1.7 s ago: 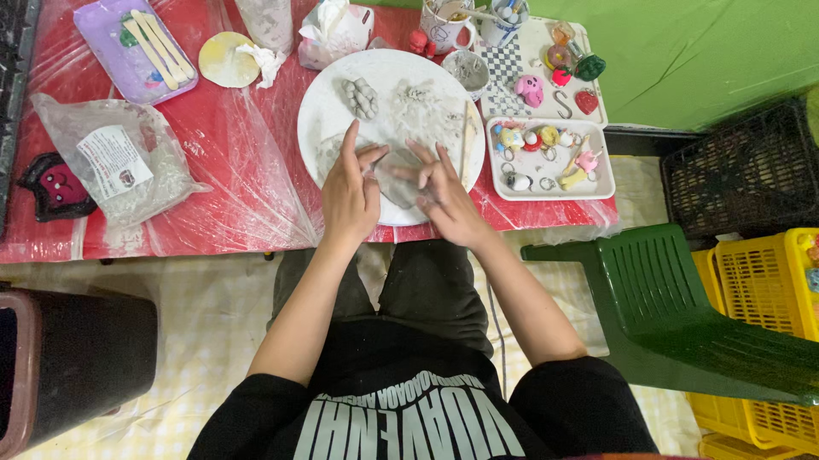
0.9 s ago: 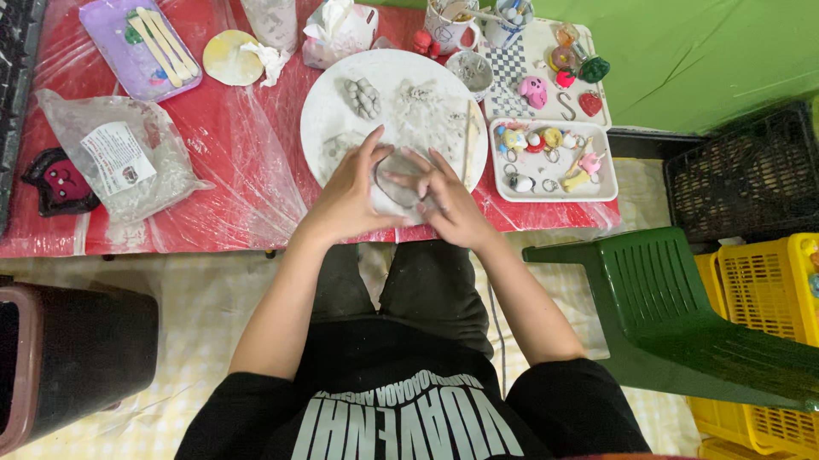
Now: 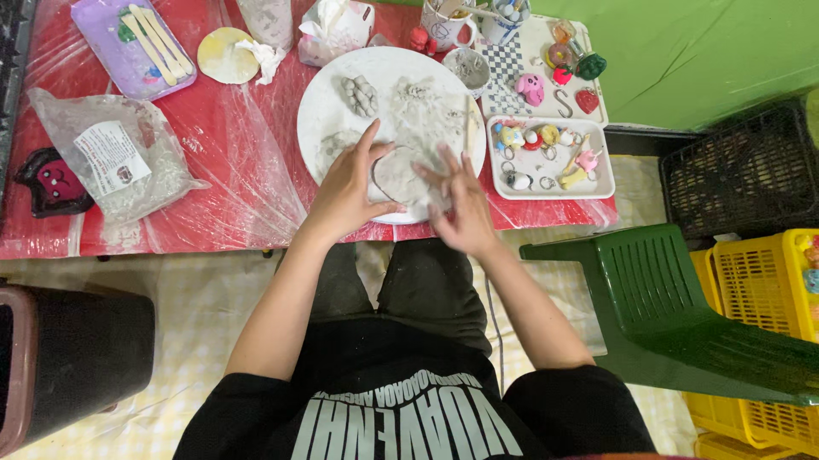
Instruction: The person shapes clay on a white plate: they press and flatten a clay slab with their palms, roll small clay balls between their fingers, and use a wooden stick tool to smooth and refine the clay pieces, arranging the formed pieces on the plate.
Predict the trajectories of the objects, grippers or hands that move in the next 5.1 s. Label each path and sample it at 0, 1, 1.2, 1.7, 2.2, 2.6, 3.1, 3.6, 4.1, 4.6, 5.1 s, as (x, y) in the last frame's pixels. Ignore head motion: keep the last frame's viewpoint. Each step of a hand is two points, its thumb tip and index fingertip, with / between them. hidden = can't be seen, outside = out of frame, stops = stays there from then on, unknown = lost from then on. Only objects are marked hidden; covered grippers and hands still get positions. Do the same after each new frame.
left hand: (401, 213)/(373, 121) (408, 210)/(377, 121) (407, 211)/(378, 122) (406, 209)/(379, 122) (408, 212)/(381, 124) (408, 211)/(379, 123) (408, 210)/(382, 125) (405, 211)/(382, 128) (408, 211)/(384, 128) stops
right hand: (432, 206)/(445, 193) (434, 216)/(450, 207) (433, 213)/(451, 206) (430, 223)/(442, 205) (428, 215)/(437, 189) (425, 231)/(430, 202) (429, 233)/(438, 210) (441, 215)/(449, 193) (439, 206)/(457, 198) (441, 209)/(455, 199) (437, 221)/(446, 210)

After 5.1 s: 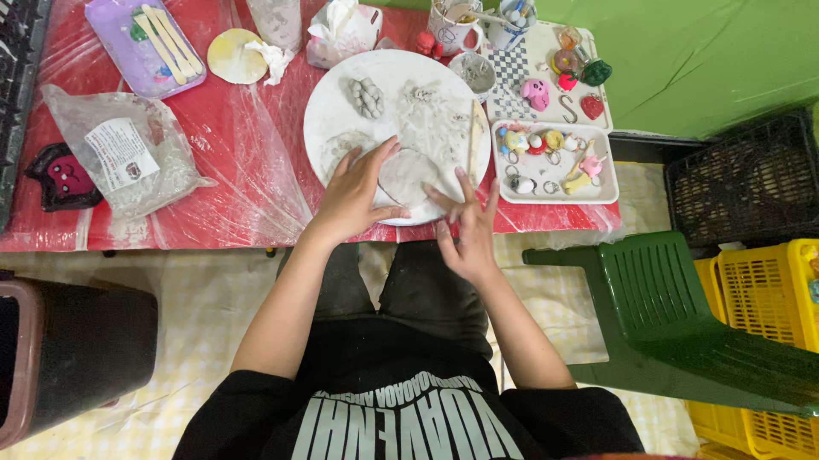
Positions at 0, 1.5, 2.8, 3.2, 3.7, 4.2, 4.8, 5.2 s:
left hand: (411, 218)/(392, 135) (411, 234)/(394, 141) (419, 229)/(396, 145) (424, 237)/(398, 146) (414, 238)/(396, 145) (409, 233)/(388, 145) (403, 228)/(404, 164) (396, 225)/(409, 173)
right hand: (440, 223)/(449, 213) (419, 220)/(452, 192) (403, 199)/(450, 155) (406, 200)/(445, 151) (417, 207)/(427, 156) (427, 201)/(434, 153) (409, 227)/(419, 176) (418, 229)/(419, 185)

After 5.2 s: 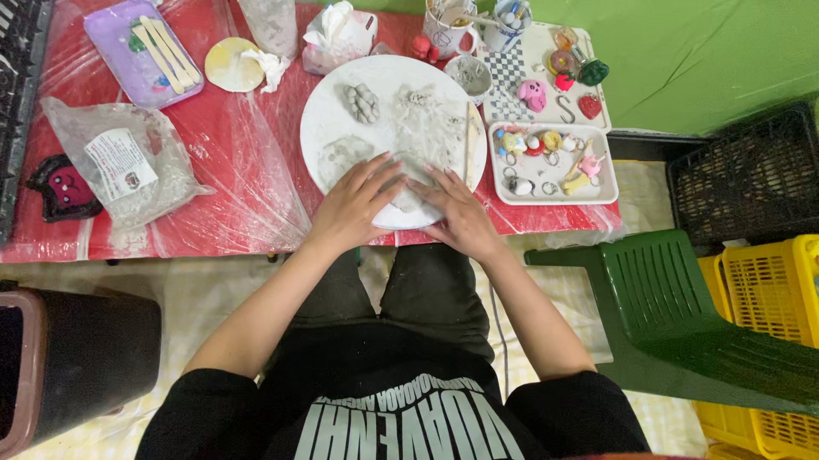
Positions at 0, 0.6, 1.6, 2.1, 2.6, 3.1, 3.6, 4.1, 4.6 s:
left hand: (395, 229)/(407, 177) (394, 225)/(400, 155) (399, 225)/(386, 146) (399, 224)/(384, 144) (392, 233)/(392, 155) (396, 233)/(400, 151) (405, 234)/(406, 144) stops
right hand: (418, 233)/(418, 189) (419, 225)/(416, 199) (405, 236)/(403, 160) (402, 217)/(402, 154) (425, 188)/(432, 147) (419, 188)/(427, 146) (438, 180)/(441, 142) (446, 199)/(440, 167) (455, 212)/(462, 191)

